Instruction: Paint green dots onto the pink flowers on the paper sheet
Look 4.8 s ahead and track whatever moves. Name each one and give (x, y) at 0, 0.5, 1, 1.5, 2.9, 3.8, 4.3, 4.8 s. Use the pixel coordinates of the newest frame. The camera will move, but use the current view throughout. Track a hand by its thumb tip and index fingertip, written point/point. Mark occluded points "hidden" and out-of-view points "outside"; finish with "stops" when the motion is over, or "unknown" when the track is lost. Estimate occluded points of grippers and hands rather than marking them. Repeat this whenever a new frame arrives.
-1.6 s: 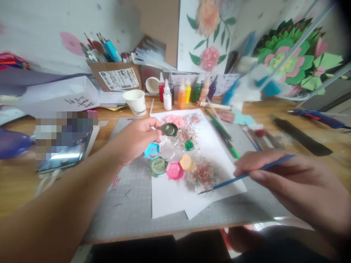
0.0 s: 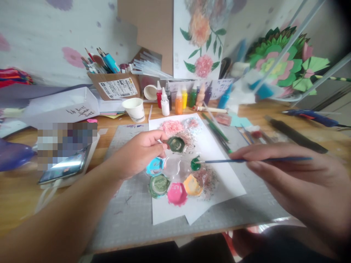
clear flower-shaped paint palette: (175, 169) (176, 168) (177, 170) (177, 168) (176, 169) (169, 152) stops
thin blue paintbrush: (253, 160) (250, 159) (252, 157) (254, 154) (249, 156) (235, 174) (236, 177) (238, 177)
left hand: (171, 146)/(168, 150) (169, 145)/(167, 149) (170, 147)/(168, 151) (170, 145)/(168, 149) (170, 146)/(168, 149) (159, 139)/(159, 139) stops
right hand: (248, 161)/(248, 161) (250, 163)/(249, 157) (250, 160)/(248, 158) (254, 155)/(256, 152) (253, 149)/(257, 153) (233, 168)/(233, 169) (231, 173)/(233, 173) (235, 174)/(236, 174)

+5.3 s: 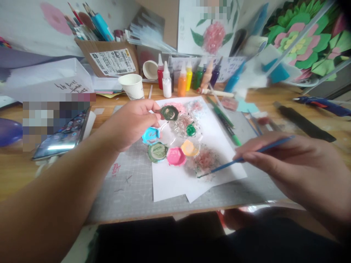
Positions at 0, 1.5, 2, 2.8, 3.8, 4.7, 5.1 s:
thin blue paintbrush: (245, 157) (255, 158) (256, 159) (251, 159) (249, 154) (255, 151) (262, 155)
right hand: (242, 155)/(243, 156) (250, 157)/(250, 158) (252, 154)/(252, 156) (246, 153)/(248, 156) (247, 150)/(248, 153) (252, 148)/(255, 151) (257, 152)/(259, 153)

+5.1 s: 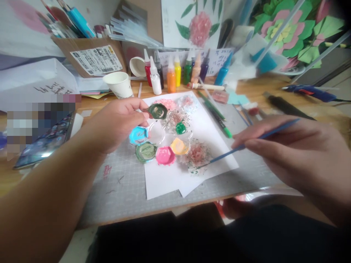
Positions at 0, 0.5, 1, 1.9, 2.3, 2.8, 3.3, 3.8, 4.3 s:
thin blue paintbrush: (247, 145) (246, 163) (246, 163) (241, 163) (241, 167) (248, 163) (240, 165) (248, 164) (245, 155)
right hand: (243, 143)/(244, 144) (240, 165)/(236, 165) (242, 164)/(237, 165) (237, 166)/(232, 165) (233, 168)/(228, 169) (243, 167)/(240, 166) (237, 167)/(232, 167) (242, 168)/(237, 166) (234, 158)/(232, 158)

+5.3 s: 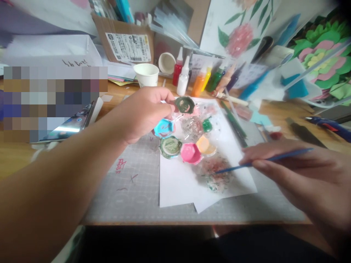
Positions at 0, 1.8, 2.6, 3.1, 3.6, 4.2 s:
clear flower-shaped paint palette: (186, 129) hidden (186, 132) (185, 136) (189, 144) (189, 147)
thin blue paintbrush: (259, 162) (276, 171) (275, 191) hidden hidden (298, 151)
right hand: (255, 161)/(252, 160) (257, 176)/(256, 168) (260, 194)/(252, 185) unknown

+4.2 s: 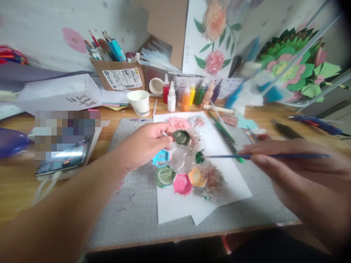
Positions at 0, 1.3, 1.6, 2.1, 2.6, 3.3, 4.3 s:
thin blue paintbrush: (264, 156) (272, 170) (274, 169) (272, 173) (274, 173) (285, 182) (284, 181)
right hand: (248, 158)/(249, 150) (258, 169)/(252, 165) (256, 172)/(249, 166) (254, 172)/(245, 167) (258, 172)/(252, 167) (258, 180)/(246, 177) (270, 181)/(258, 178)

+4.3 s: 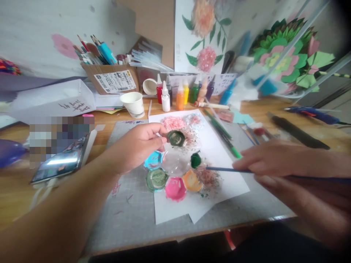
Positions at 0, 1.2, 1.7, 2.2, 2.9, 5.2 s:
clear flower-shaped paint palette: (174, 164) (174, 165) (174, 165) (167, 146) (170, 148) (167, 144)
thin blue paintbrush: (273, 174) (266, 151) (261, 159) (257, 167) (243, 184) (242, 181)
left hand: (169, 140)/(167, 143) (169, 141)/(167, 145) (170, 140)/(168, 144) (157, 133)/(157, 134) (159, 135)/(161, 134) (156, 131)/(157, 131)
right hand: (260, 175)/(248, 173) (251, 155)/(247, 152) unknown

